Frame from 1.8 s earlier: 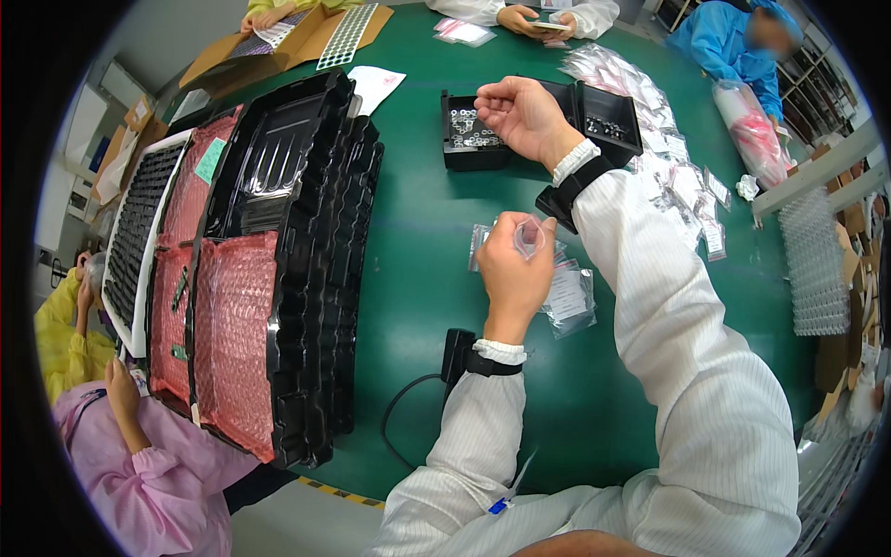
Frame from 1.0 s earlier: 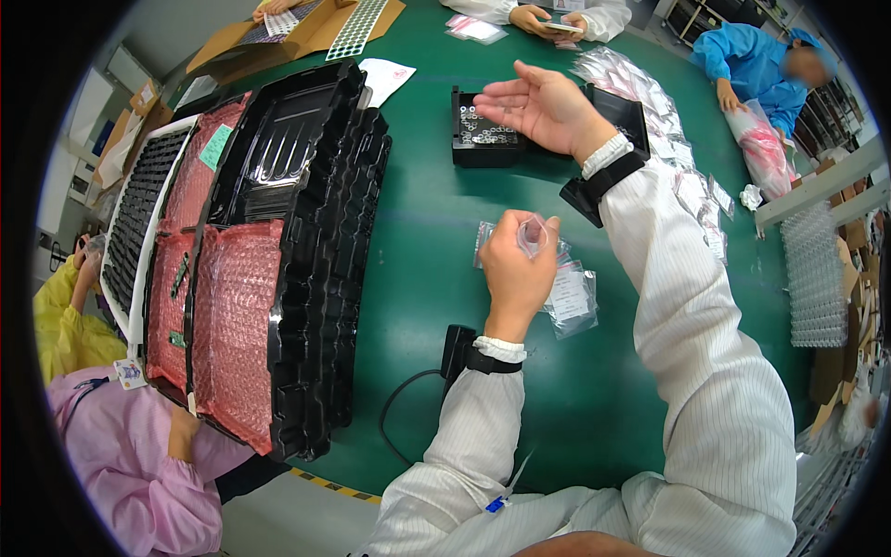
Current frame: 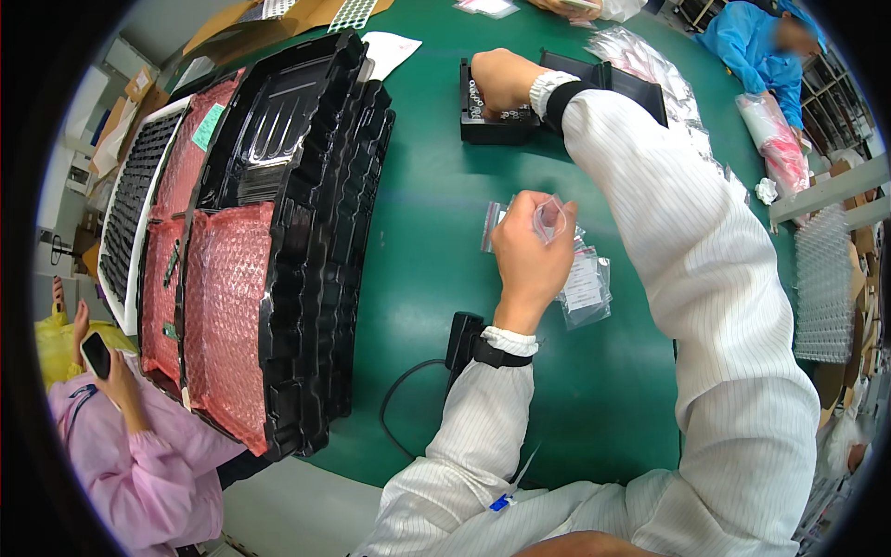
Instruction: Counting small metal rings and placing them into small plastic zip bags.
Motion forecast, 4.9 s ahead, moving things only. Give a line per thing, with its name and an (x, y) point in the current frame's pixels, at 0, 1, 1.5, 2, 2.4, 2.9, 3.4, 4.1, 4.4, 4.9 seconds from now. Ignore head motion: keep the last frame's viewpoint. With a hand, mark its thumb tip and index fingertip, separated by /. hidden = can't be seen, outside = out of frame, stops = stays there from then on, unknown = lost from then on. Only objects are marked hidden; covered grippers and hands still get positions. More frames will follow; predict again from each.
small clear zip bag with label: (550, 220) (560, 213) (534, 214) (521, 220) (516, 222) (536, 226) (550, 235) (579, 232) (591, 228) (587, 225)
left hand: (572, 206)/(553, 208) (580, 205)/(562, 204) (561, 197)/(539, 200) (555, 203)/(536, 210) (548, 204)/(531, 210) (549, 218)/(536, 208) (559, 233)/(557, 215) (599, 227)/(584, 219) (601, 224)/(588, 216) (621, 222)/(612, 201)
right hand: (489, 122)/(489, 99) (486, 90)/(494, 91) (580, 114)/(578, 123) (612, 188)/(616, 189) (620, 163)/(579, 165) (647, 147)/(582, 174) (635, 167)/(576, 212) (676, 187)/(605, 153) (695, 222)/(604, 133) (629, 194)/(609, 171)

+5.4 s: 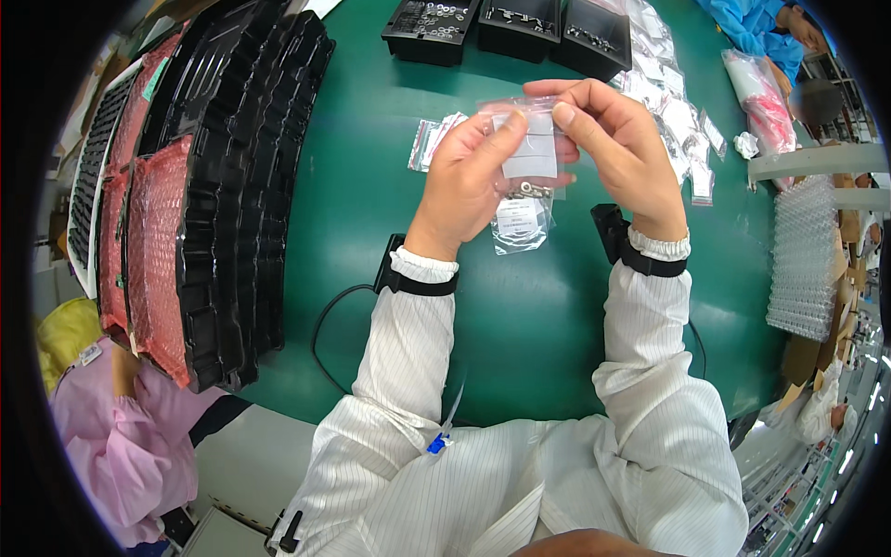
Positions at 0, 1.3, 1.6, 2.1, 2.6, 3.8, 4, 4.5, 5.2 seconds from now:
small clear zip bag with label: (525, 148) (508, 144) (506, 141) (508, 134) (512, 133) (521, 144) (520, 146) (527, 148) (527, 160)
left hand: (518, 120)/(546, 110) (508, 118)/(504, 109) (508, 119)/(505, 114) (513, 118)/(509, 113) (500, 115)/(495, 112) (478, 120)/(483, 123) (473, 119)/(481, 123) (487, 126)/(487, 124) (493, 135)/(499, 137)
right hand: (560, 109)/(542, 108) (527, 117)/(526, 113) (522, 120)/(522, 117) (535, 119)/(534, 113) (529, 116)/(528, 108) (539, 127)/(537, 122) (539, 130)/(539, 127) (543, 133)/(546, 129) (539, 139)/(540, 136)

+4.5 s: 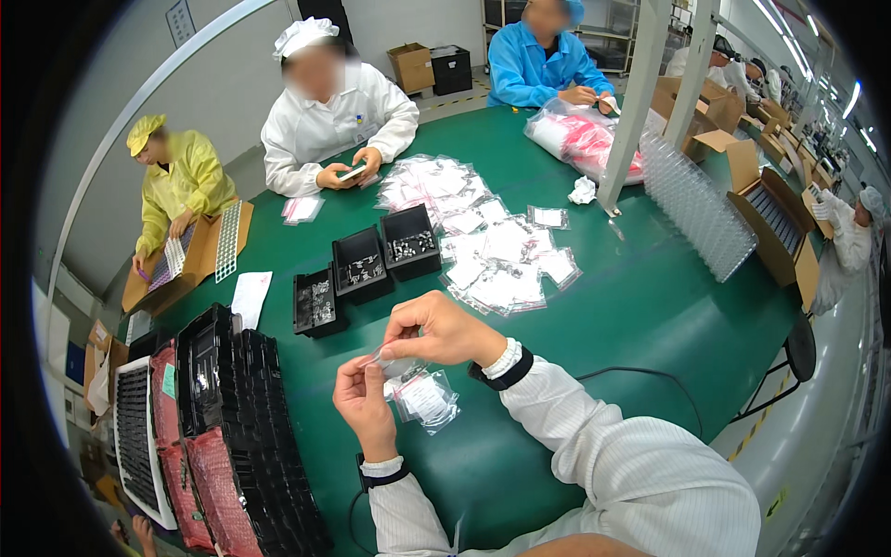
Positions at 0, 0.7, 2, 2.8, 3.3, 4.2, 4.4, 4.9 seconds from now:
small clear zip bag with label: (425, 398) (425, 398) (417, 396) (395, 367) (382, 345) (374, 336) (373, 355) (375, 367)
left hand: (368, 363)/(371, 360) (373, 367)/(378, 365) (360, 353)/(363, 352) (398, 357)/(391, 346) (397, 349)/(396, 345) (388, 351)/(394, 353) (387, 352)/(392, 358) (387, 357)/(386, 364)
right hand: (387, 355)/(392, 348) (384, 362)/(390, 356) (432, 381)/(423, 362) (405, 345)/(411, 348) (401, 346)/(404, 343) (397, 351)/(401, 345) (393, 350)/(395, 345) (392, 353)/(395, 351)

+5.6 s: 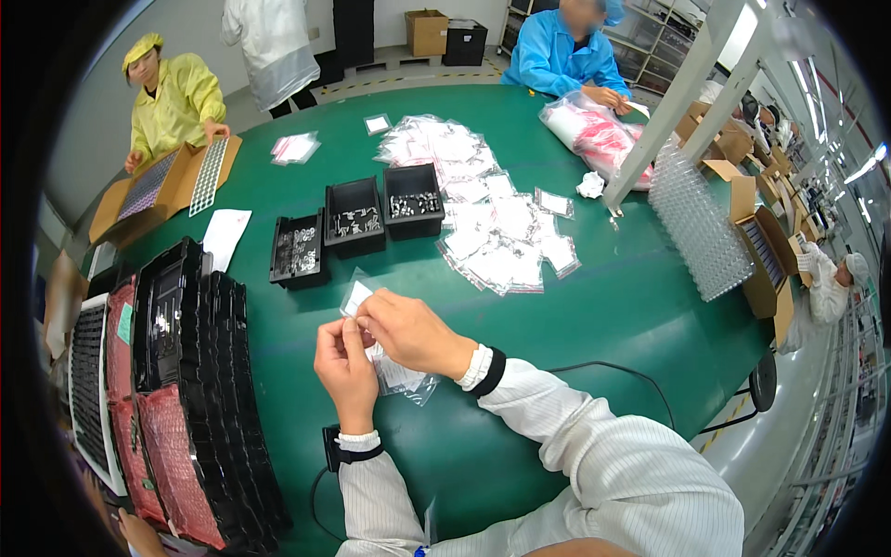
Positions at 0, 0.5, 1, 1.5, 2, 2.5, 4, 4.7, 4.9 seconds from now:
small clear zip bag with label: (359, 297) (361, 322) (387, 323) (392, 319) (404, 338) (404, 345) (339, 337) (336, 302) (345, 335)
black bin of metal rings: (298, 251) (298, 251) (298, 251) (298, 251) (298, 251) (298, 251) (298, 251) (310, 275) (317, 300)
black bin of screws: (354, 216) (354, 216) (354, 216) (354, 216) (354, 216) (354, 216) (360, 210) (369, 268) (380, 291)
black bin of metal nuts: (414, 201) (414, 201) (414, 201) (414, 201) (414, 201) (414, 201) (418, 197) (433, 246) (445, 268)
left hand: (350, 322)/(355, 329) (359, 321)/(357, 330) (385, 327)/(378, 338) (409, 334)/(379, 296) (412, 341)/(402, 321) (417, 334)/(403, 327) (359, 314)/(345, 317) (334, 301)/(332, 272) (344, 333)/(340, 301)
right hand: (366, 324)/(368, 319) (373, 320)/(374, 315) (395, 303)/(391, 291) (392, 324)/(385, 300) (403, 339)/(384, 286) (403, 335)/(387, 279) (382, 246)/(373, 216) (403, 286)/(396, 282) (414, 318)/(408, 312)

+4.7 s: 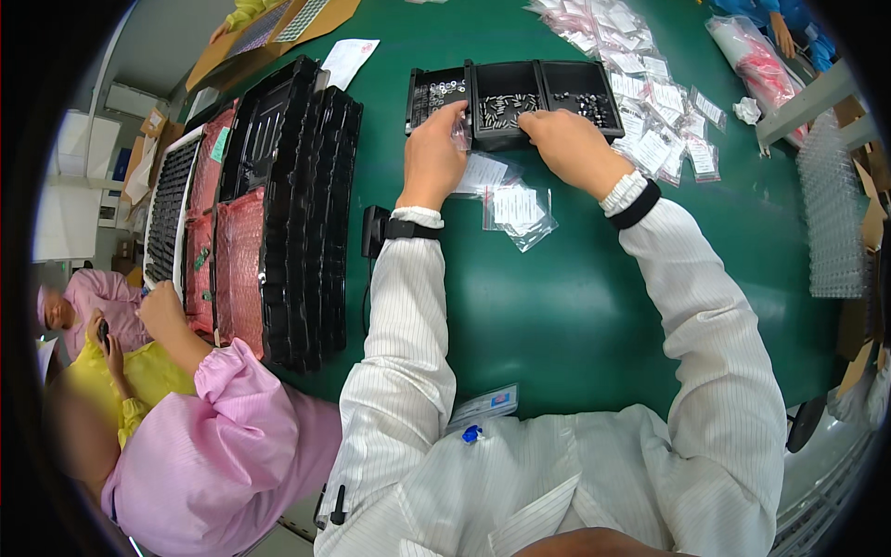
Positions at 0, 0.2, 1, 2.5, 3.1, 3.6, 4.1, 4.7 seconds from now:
small clear zip bag with label: (461, 134) (464, 166) (491, 215) (530, 231) (527, 222) (526, 217) (554, 232) (546, 229)
black bin of metal rings: (439, 102) (441, 125) (442, 144) stops
black bin of screws: (505, 106) (512, 130) (511, 146) stops
black bin of metal nuts: (579, 102) (588, 126) (580, 140) stops
bunch of small metal nuts: hidden hidden hidden (602, 143) (590, 170) hidden hidden hidden
left hand: (459, 132)/(463, 103) (462, 164)/(466, 131) (531, 206)/(510, 171) (558, 228)/(552, 196) (557, 218)/(541, 190) (551, 207)/(540, 187) (581, 239)/(573, 219) (572, 238)/(562, 219)
right hand: (538, 133)/(531, 128) (541, 167)/(537, 160) (575, 175)/(572, 151) (613, 127)/(599, 126) (607, 125)/(575, 151) (533, 200)/(526, 194) (530, 166)/(518, 133) (523, 171)/(517, 164)

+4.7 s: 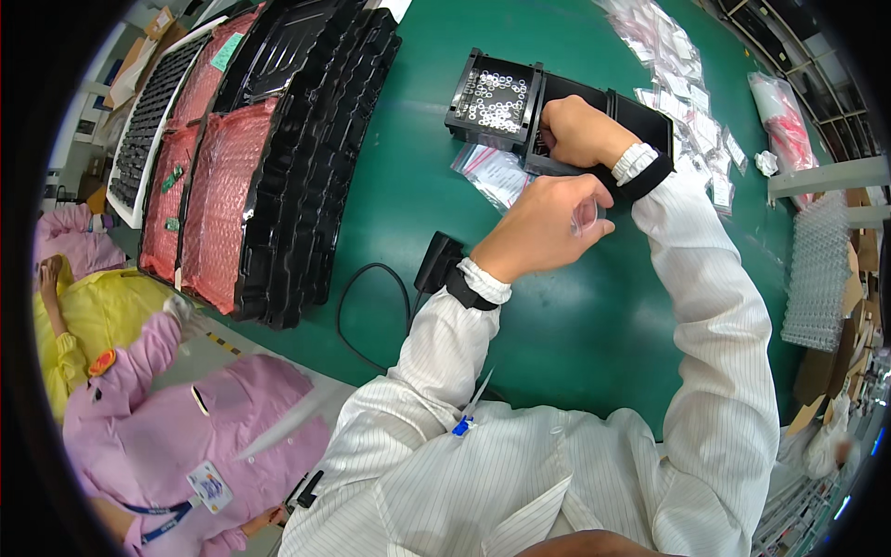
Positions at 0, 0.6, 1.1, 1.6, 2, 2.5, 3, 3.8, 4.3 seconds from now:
small clear zip bag with label: (585, 216) (572, 205) (567, 205) (582, 198) (581, 192) (577, 196) (573, 203) (546, 165) (551, 167)
bunch of small screws: hidden (589, 101) (595, 125) hidden hidden hidden hidden (628, 144) hidden
left hand: (608, 231)/(603, 210) (601, 215)/(594, 192) (594, 214)/(588, 189) (599, 214)/(591, 188) (597, 213)/(589, 193) (593, 212)/(585, 191) (593, 215)/(586, 193) (582, 170)/(566, 141) (575, 164)/(564, 141)
right hand: (558, 151)/(554, 142) (592, 94)/(582, 91) (595, 83)/(577, 101) (550, 135)/(552, 122) (550, 145)/(556, 133) (543, 149)/(549, 141) (599, 110)/(593, 116) (631, 77)/(596, 127) (570, 95)/(557, 149)

